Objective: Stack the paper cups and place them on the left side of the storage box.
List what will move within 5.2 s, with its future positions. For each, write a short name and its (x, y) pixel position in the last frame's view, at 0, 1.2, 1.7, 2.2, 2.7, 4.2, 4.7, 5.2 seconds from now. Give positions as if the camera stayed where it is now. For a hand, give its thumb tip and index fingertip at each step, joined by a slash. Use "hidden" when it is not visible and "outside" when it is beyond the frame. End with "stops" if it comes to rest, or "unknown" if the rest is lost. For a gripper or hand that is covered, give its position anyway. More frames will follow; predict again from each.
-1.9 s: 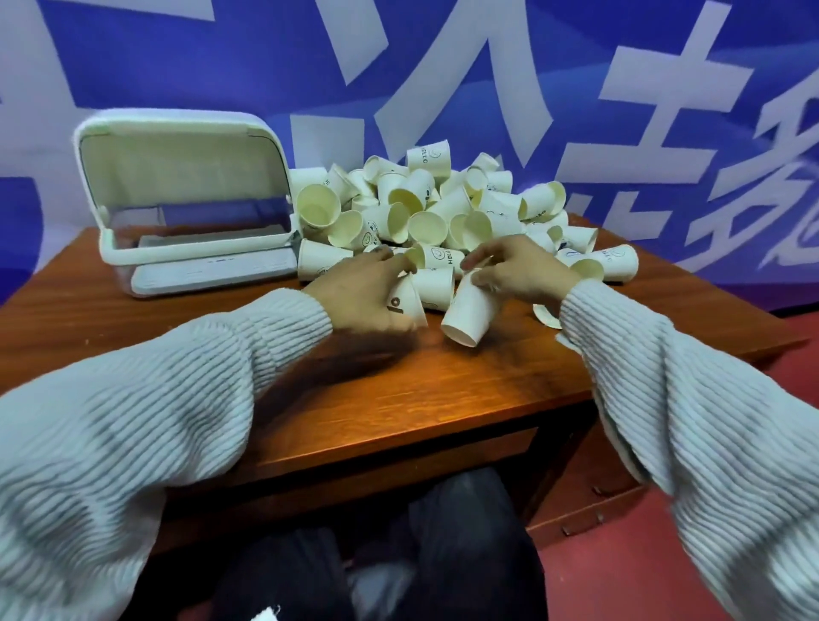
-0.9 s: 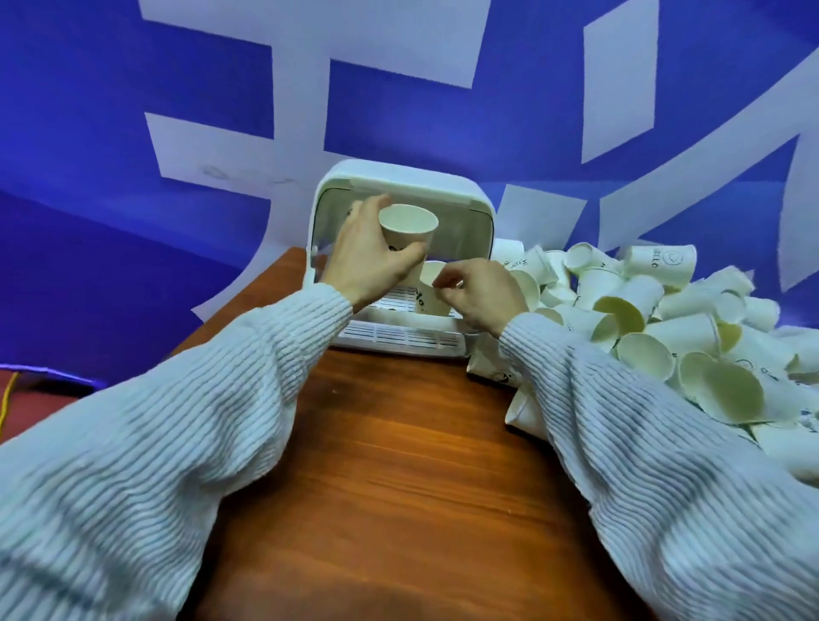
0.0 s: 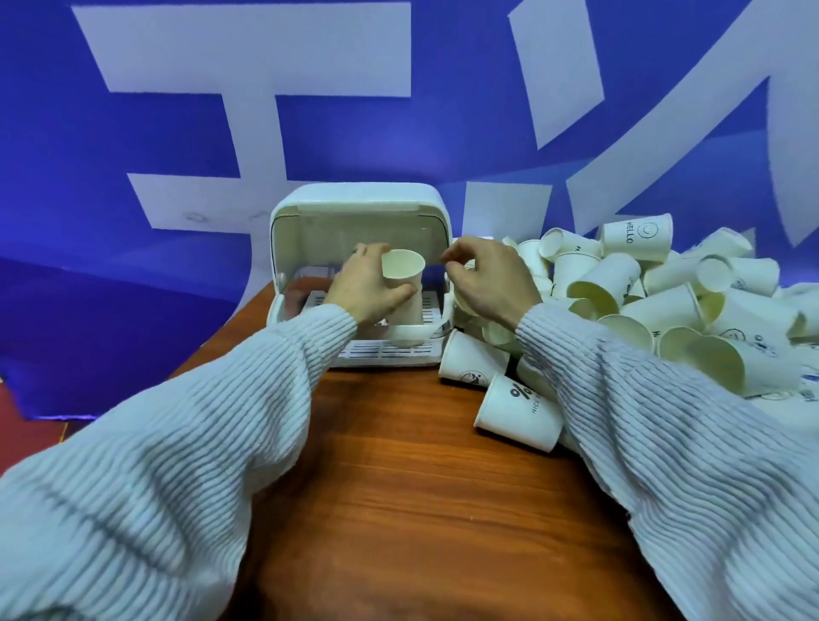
white paper cup with percent logo: (402, 275) (421, 304) (421, 304) (421, 304) hidden hidden hidden hidden
white paper cup: (518, 412) (509, 397) (380, 259) (375, 226) (346, 237) (409, 293) stops
white paper cup with black print: (537, 378) (602, 421) (447, 261) (426, 276) (415, 295) hidden hidden hidden
white paper cup with black drawing: (473, 360) (473, 360) (473, 360) (473, 360) (473, 360) (483, 367) (392, 256) (350, 220)
white paper cup with percent logo: (480, 316) (480, 316) (480, 316) (480, 316) hidden (481, 283) (468, 224) (405, 259)
left hand: (417, 290)/(386, 256) (504, 429)/(503, 369) (382, 270)/(353, 230) (378, 233)/(360, 191) (348, 252)/(331, 204) (464, 342)/(445, 344) (369, 242)/(363, 254) (332, 222)/(329, 228)
right hand: (454, 262)/(442, 260) (617, 469)/(591, 381) (444, 289)/(456, 232) (445, 280)/(417, 241) (443, 310)/(410, 298) (505, 260)/(506, 268) (503, 226)/(496, 216) (439, 240)/(434, 238)

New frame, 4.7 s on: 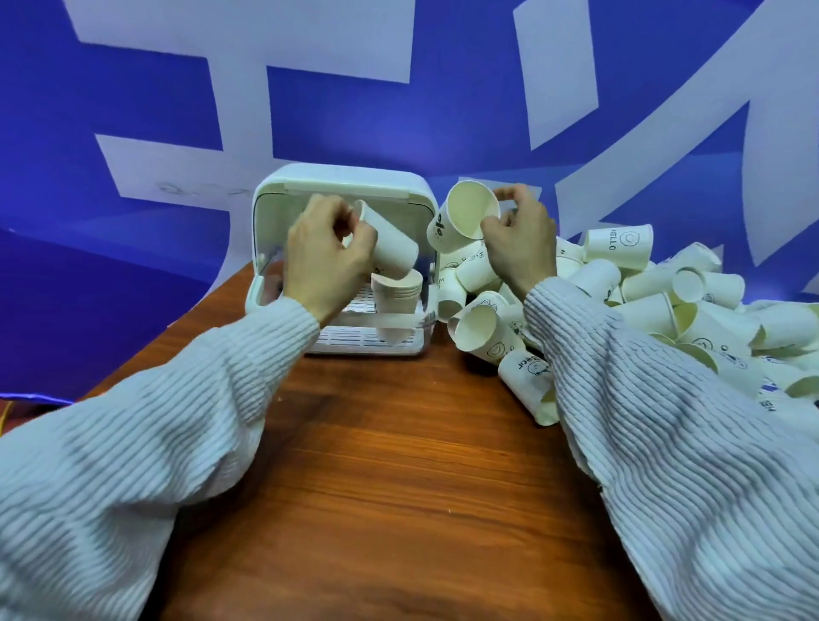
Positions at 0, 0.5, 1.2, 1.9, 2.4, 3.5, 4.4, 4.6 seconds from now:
white paper cup with black drawing: (384, 241) (342, 200) (389, 236) (396, 259) (401, 273) hidden hidden hidden
white paper cup with percent logo: (463, 214) (397, 245) (391, 281) hidden hidden hidden hidden hidden
white paper cup: (484, 333) (484, 333) (484, 333) (484, 333) (474, 350) (323, 219) (406, 259) (404, 271)
white paper cup with deer drawing: (531, 384) (531, 384) (531, 384) (531, 384) (528, 392) (395, 260) hidden hidden
left hand: (360, 224)/(354, 236) (323, 201)/(319, 207) (383, 224)/(380, 223) (426, 318)/(443, 289) (469, 328)/(475, 321) (291, 199)/(290, 188) (378, 238)/(388, 235) (380, 263)/(391, 264)
right hand: (494, 220)/(488, 209) (430, 229)/(425, 227) (434, 246)/(429, 251) (499, 314)/(482, 317) (535, 398)/(525, 380) (425, 250)/(419, 248) (476, 253)/(471, 259) (487, 265)/(480, 268)

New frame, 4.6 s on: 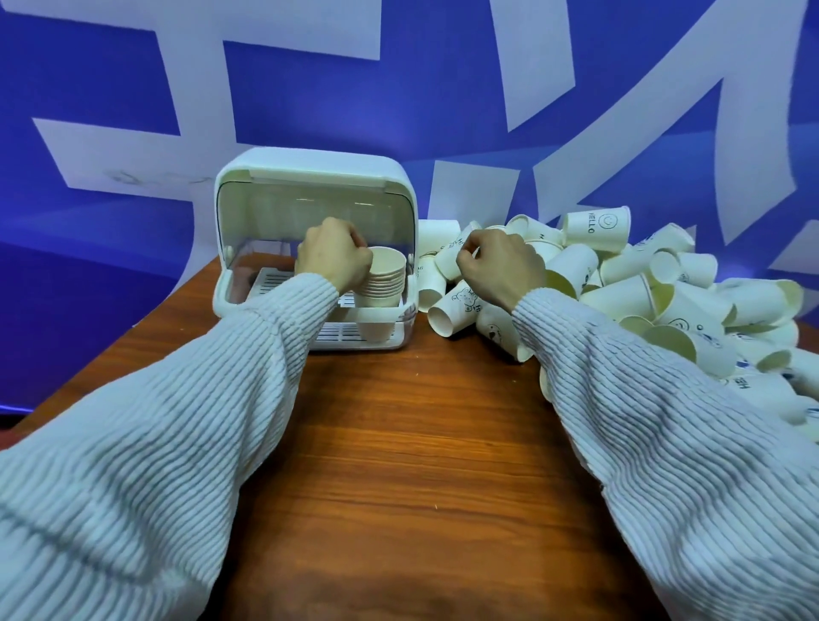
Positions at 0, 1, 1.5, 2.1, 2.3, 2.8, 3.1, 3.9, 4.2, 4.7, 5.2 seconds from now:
white paper cup with rabbit drawing: (454, 310) (454, 323) (477, 306) (396, 216) (340, 204) (332, 209) (336, 213) (378, 210) (386, 252) (380, 247) hidden
white paper cup with blue logo: (505, 330) (505, 330) (504, 336) (454, 263) (438, 181) (377, 221) (377, 232) hidden hidden hidden hidden
white paper cup with black print: hidden hidden hidden (469, 303) (469, 303) (469, 303) (469, 303) (469, 303) (469, 303) (461, 276) (454, 255)
white paper cup with HELLO smiley: hidden hidden hidden hidden hidden hidden hidden (489, 346) (489, 346) (489, 346) (505, 358)
left hand: (358, 254)/(369, 255) (444, 324)/(420, 306) (452, 345)/(446, 296) (396, 250)/(362, 164) (355, 238)/(303, 157) (362, 236)/(295, 167) (364, 242)/(301, 168) (397, 236)/(358, 175) (405, 248)/(374, 236) (452, 349)/(485, 280) (448, 284)/(428, 229)
right hand: (468, 253)/(461, 256) (475, 281)/(468, 277) (489, 343)/(498, 306) (462, 236)/(490, 238) (444, 192)/(472, 152) (378, 248)/(407, 183) (385, 245)/(397, 252) (430, 227)/(432, 241) (447, 282)/(457, 291) (466, 310)/(473, 282) (497, 338)/(495, 324)

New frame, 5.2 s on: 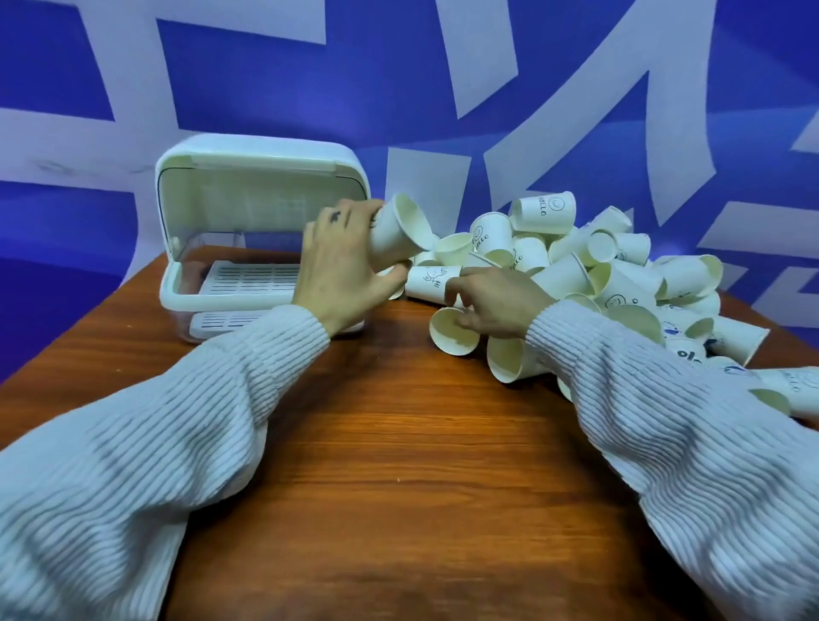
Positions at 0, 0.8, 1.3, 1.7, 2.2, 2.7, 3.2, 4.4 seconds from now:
white paper cup with black print: (399, 230) (243, 175) (329, 187) (344, 229) (344, 229) (344, 229) hidden hidden
white paper cup with HELLO smiley: (454, 330) (312, 214) hidden hidden hidden hidden hidden hidden
white paper cup with small print: hidden hidden hidden hidden (543, 353) (541, 360) (428, 217) (327, 177)
white paper cup with smiley: (514, 359) (514, 359) (514, 359) (514, 359) (514, 359) (606, 393) (503, 250) (341, 224)
left hand: (402, 265)/(381, 212) (281, 194)/(219, 143) (346, 210)/(313, 156) (376, 223)/(342, 201) (560, 378)/(534, 315) (523, 384)/(530, 337) (424, 228)/(399, 173) (345, 174)/(333, 146)
right hand: (453, 318)/(452, 305) (360, 217)/(354, 213) (375, 196)/(378, 202) (433, 213)/(434, 219) (567, 332)/(572, 331) (598, 359)/(600, 352) (544, 235)/(548, 233) (369, 196)/(371, 211)

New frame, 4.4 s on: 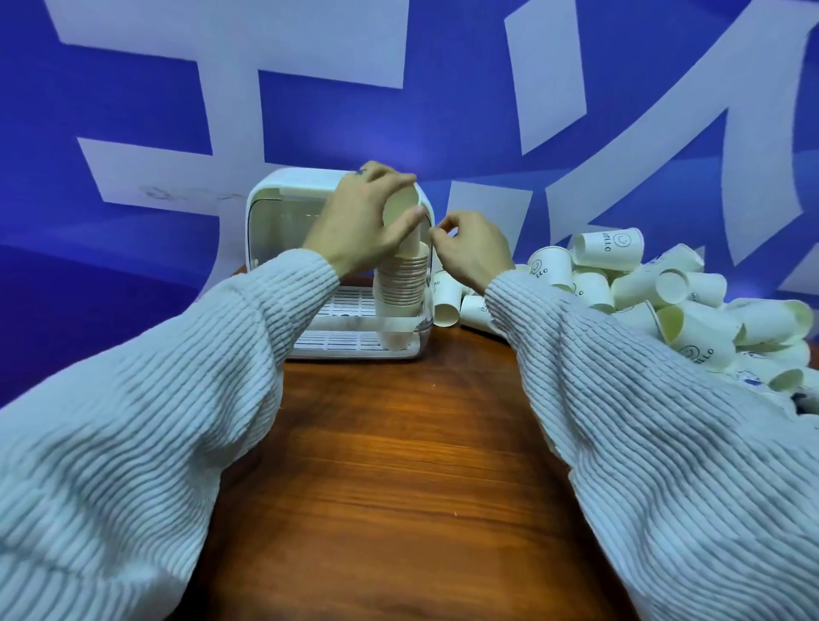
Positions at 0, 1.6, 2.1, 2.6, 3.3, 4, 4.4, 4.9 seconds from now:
white paper cup with percent logo: (398, 329) (398, 329) (398, 329) (398, 329) (398, 329) (398, 329) (398, 329) (378, 310)
white paper cup with small print: (402, 211) hidden hidden (396, 247) (396, 247) hidden hidden hidden
white paper cup with black lettering: outside outside outside (691, 298) (343, 163) (369, 192) (396, 223) (385, 238)
white paper cup with blue logo: hidden outside outside outside (426, 195) (386, 250) (391, 256) hidden
left hand: (421, 209)/(409, 182) outside outside (696, 286)/(698, 275) (301, 149)/(307, 126) (336, 158)/(359, 149) (370, 183)/(389, 180) (406, 275)/(367, 226)
right hand: (437, 228)/(437, 242) outside outside outside (417, 199)/(437, 158) (372, 281)/(381, 223) (373, 289)/(396, 232) (374, 304)/(396, 263)

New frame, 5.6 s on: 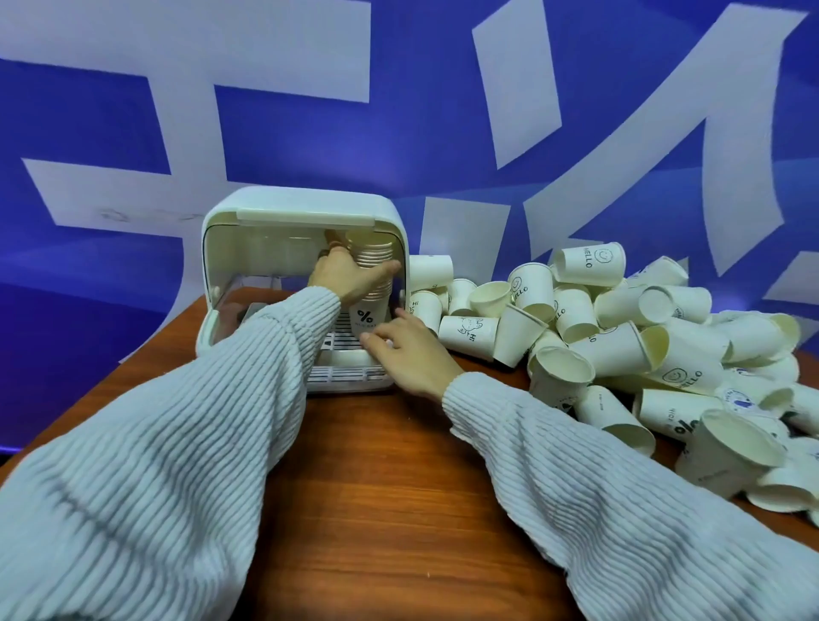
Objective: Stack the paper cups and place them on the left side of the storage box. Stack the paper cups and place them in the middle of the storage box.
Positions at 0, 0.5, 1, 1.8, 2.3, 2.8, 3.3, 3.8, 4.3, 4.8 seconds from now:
white paper cup with round logo: (559, 378) (559, 378) (512, 377) (441, 302) (299, 264) (358, 275) (383, 323) (379, 322) (374, 321) (369, 320)
white paper cup: (614, 420) (614, 420) (590, 407) (531, 377) (351, 319) (360, 342) stops
white paper cup with HI drawing: (468, 335) (468, 335) (468, 335) (468, 335) (468, 335) (468, 335) (462, 330) (461, 314) (434, 312) (309, 234)
white paper cup with small print: hidden hidden hidden hidden hidden hidden hidden hidden (487, 307) (418, 257)
left hand: (395, 259)/(357, 264) (486, 319)/(485, 301) (531, 403)/(503, 335) (469, 325)/(419, 262) (324, 272)/(269, 224) (379, 290)/(346, 245) (397, 296)/(374, 275) (426, 345)/(436, 278) (442, 348)/(424, 287) (341, 245)/(307, 221)
right hand: (365, 331)/(369, 359) (508, 343)/(506, 330) (572, 381)/(564, 364) (573, 346)/(557, 357) (396, 299)/(392, 289) (438, 268)/(434, 273) (478, 349)/(468, 320) (456, 332)/(470, 301) (457, 310)/(460, 293) (448, 263)/(436, 262)

